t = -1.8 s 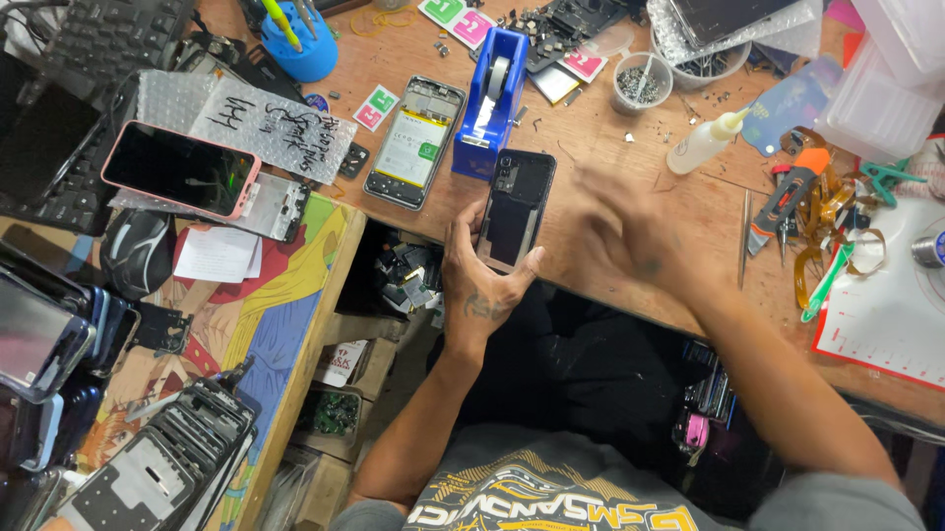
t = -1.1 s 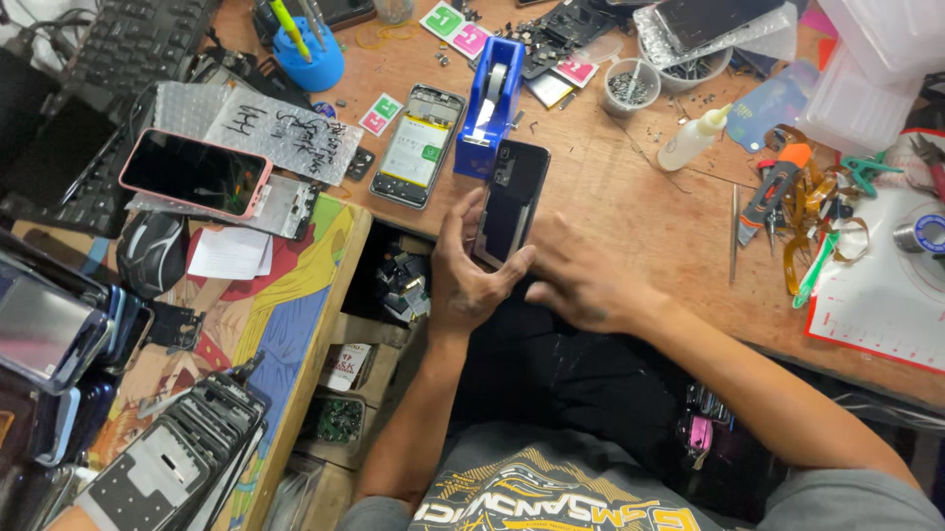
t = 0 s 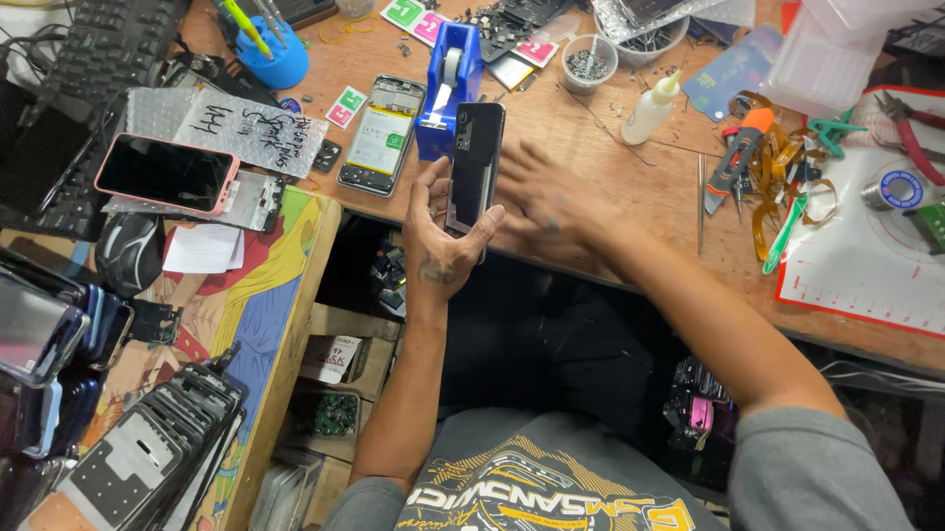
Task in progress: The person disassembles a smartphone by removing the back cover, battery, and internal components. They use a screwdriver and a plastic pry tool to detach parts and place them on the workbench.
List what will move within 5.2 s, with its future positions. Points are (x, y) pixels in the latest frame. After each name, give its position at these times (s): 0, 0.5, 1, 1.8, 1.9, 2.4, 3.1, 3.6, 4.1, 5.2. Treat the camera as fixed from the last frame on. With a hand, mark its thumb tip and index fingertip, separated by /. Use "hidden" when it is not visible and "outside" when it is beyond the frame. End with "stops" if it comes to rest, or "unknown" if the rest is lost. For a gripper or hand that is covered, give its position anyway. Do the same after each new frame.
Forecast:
smartphone body with battery: (475, 167) (490, 175) (553, 152) (589, 141) (589, 141) (586, 146) (581, 142) (582, 140) (623, 127) (638, 119)
black phone housing frame: (475, 167) (490, 175) (553, 152) (589, 141) (589, 141) (586, 146) (581, 142) (582, 140) (623, 127) (633, 119)
left hand: (502, 212)/(445, 158) (517, 216)/(465, 164) (583, 189)/(517, 130) (559, 152)/(565, 128) (559, 148)/(565, 126) (564, 147)/(566, 125) (556, 147)/(557, 123) (557, 146)/(559, 122) (582, 135)/(587, 115) (615, 186)/(621, 152)
right hand: (495, 223)/(476, 170) (531, 250)/(521, 188) (620, 187)/(618, 159) (606, 154)/(602, 108) (606, 151)/(602, 107) (610, 150)/(608, 116) (606, 154)/(609, 108) (607, 156)/(611, 109) (648, 122)/(619, 122) (622, 143)/(632, 100)

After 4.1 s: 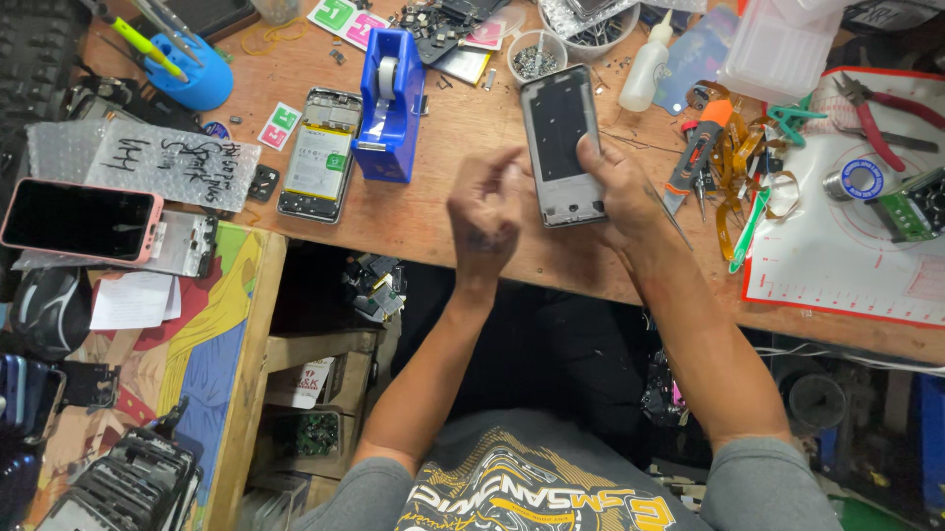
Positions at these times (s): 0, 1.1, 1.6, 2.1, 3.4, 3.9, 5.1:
smartphone body with battery: (564, 145) (576, 137) (575, 139) (574, 138) (558, 147) (547, 158) (540, 173)
black phone housing frame: (564, 145) (572, 137) (571, 139) (569, 138) (558, 147) (547, 158) (540, 173)
left hand: (517, 165)/(520, 141) (558, 214)/(562, 176) (559, 217)/(561, 183) (559, 215)/(558, 188) (537, 185)/(537, 154) (516, 146)/(507, 103) (495, 129)/(498, 103)
right hand: (589, 139)/(559, 138) (562, 165)/(572, 112) (558, 169)/(569, 113) (552, 169)/(567, 108) (544, 171)/(559, 105) (525, 202)/(555, 109) (522, 225)/(539, 122)

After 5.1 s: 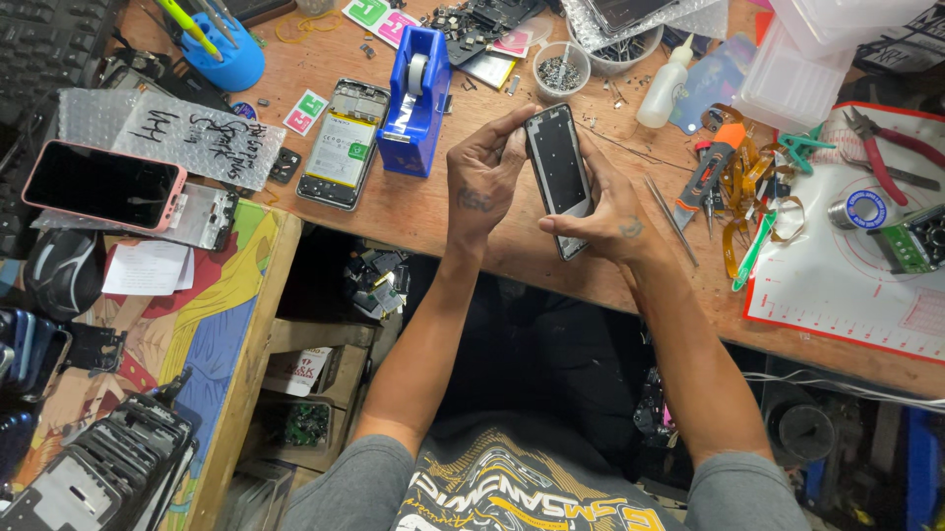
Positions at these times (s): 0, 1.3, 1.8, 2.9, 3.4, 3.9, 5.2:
smartphone body with battery: (563, 178) (538, 218) (577, 153) (596, 180) (594, 180) (589, 192) (557, 185)
black phone housing frame: (563, 178) (538, 218) (577, 153) (596, 180) (594, 180) (589, 192) (557, 185)
left hand: (524, 132)/(529, 108) (499, 183)/(515, 180) (514, 195)/(520, 171) (572, 200)/(584, 169) (567, 197)/(575, 179) (568, 176)/(577, 165) (503, 179)/(512, 152)
right hand: (542, 227)/(565, 130) (544, 265)/(536, 179) (607, 153)/(603, 129) (592, 166)/(622, 111) (582, 183)/(624, 106) (573, 191)/(607, 116) (545, 229)/(568, 153)

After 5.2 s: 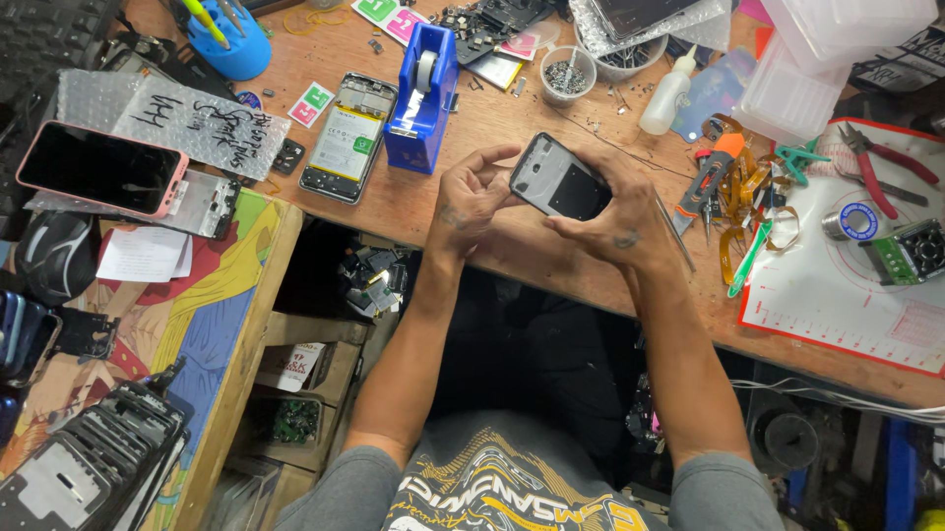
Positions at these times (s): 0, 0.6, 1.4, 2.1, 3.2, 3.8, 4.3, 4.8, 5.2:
smartphone body with battery: (561, 183) (552, 205) (558, 148) (580, 152) (581, 155) (612, 143) (612, 158) stops
black phone housing frame: (561, 183) (552, 205) (558, 148) (577, 152) (534, 172) (504, 178) stops
left hand: (508, 175)/(517, 149) (506, 183)/(525, 161) (515, 194)/(521, 161) (559, 221)/(553, 186) (494, 118)/(523, 104) (482, 121)/(494, 134) (484, 150)/(468, 109) (518, 141)/(513, 121) (520, 143)/(511, 135)
right hand: (548, 225)/(573, 151) (558, 242)/(555, 168) (574, 186)/(601, 137) (575, 202)/(591, 134) (601, 183)/(566, 163) (621, 170)/(604, 142) (620, 174)/(641, 130) (605, 179)/(637, 143) (578, 182)/(589, 158)

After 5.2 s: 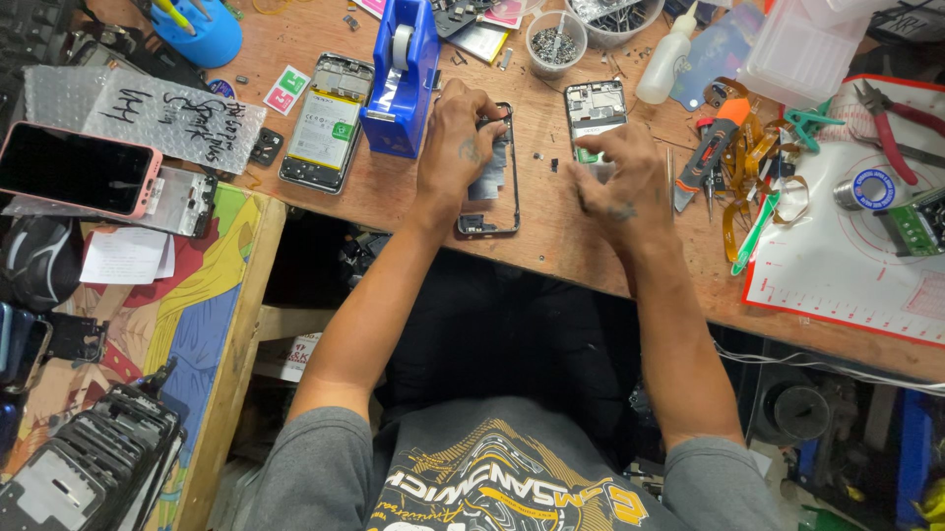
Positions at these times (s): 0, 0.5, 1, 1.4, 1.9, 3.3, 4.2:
left hand: (507, 127)/(497, 118) (493, 100)/(481, 108) (499, 115)/(504, 102) (505, 122)/(505, 112) (487, 67)/(487, 70) (445, 141)/(454, 129) (456, 152)/(446, 123)
right hand: (570, 166)/(580, 139) (556, 175)/(563, 161) (556, 156)/(561, 153) (534, 161)/(535, 154) (541, 153)/(544, 149) (512, 134)/(530, 146) (503, 158)/(510, 158)

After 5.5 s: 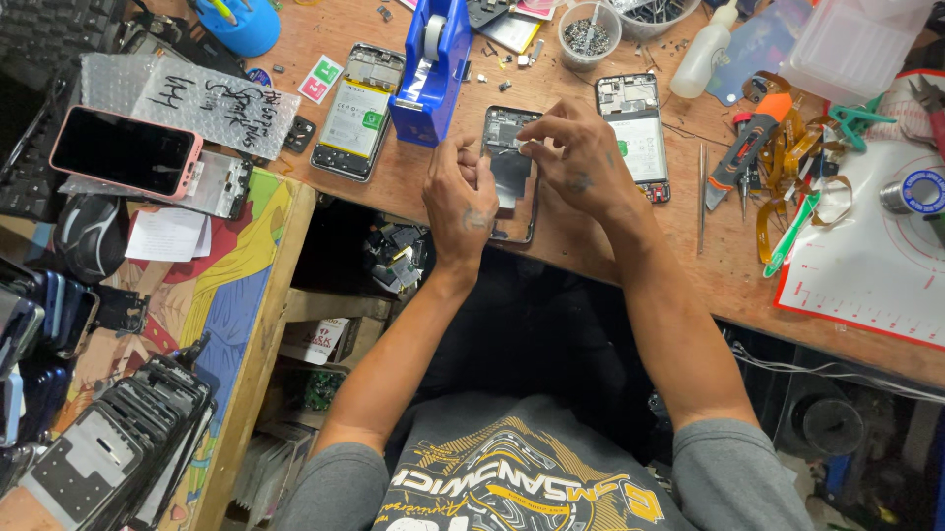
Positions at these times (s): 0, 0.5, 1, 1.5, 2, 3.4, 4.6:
black phone housing frame: (511, 176) (509, 180) (496, 186) (521, 155) (530, 128) (530, 161) (533, 163)
left hand: (485, 159)/(475, 141) (485, 163)/(474, 142) (467, 172)/(454, 155) (484, 166)/(476, 147) (531, 180)/(506, 150) (498, 156)/(498, 162) (498, 160)/(510, 161)
right hand: (525, 148)/(522, 138) (512, 146)/(515, 144) (565, 86)/(556, 79) (537, 135)/(538, 103) (534, 132)/(537, 106) (551, 134)/(547, 100) (550, 131)/(552, 104)

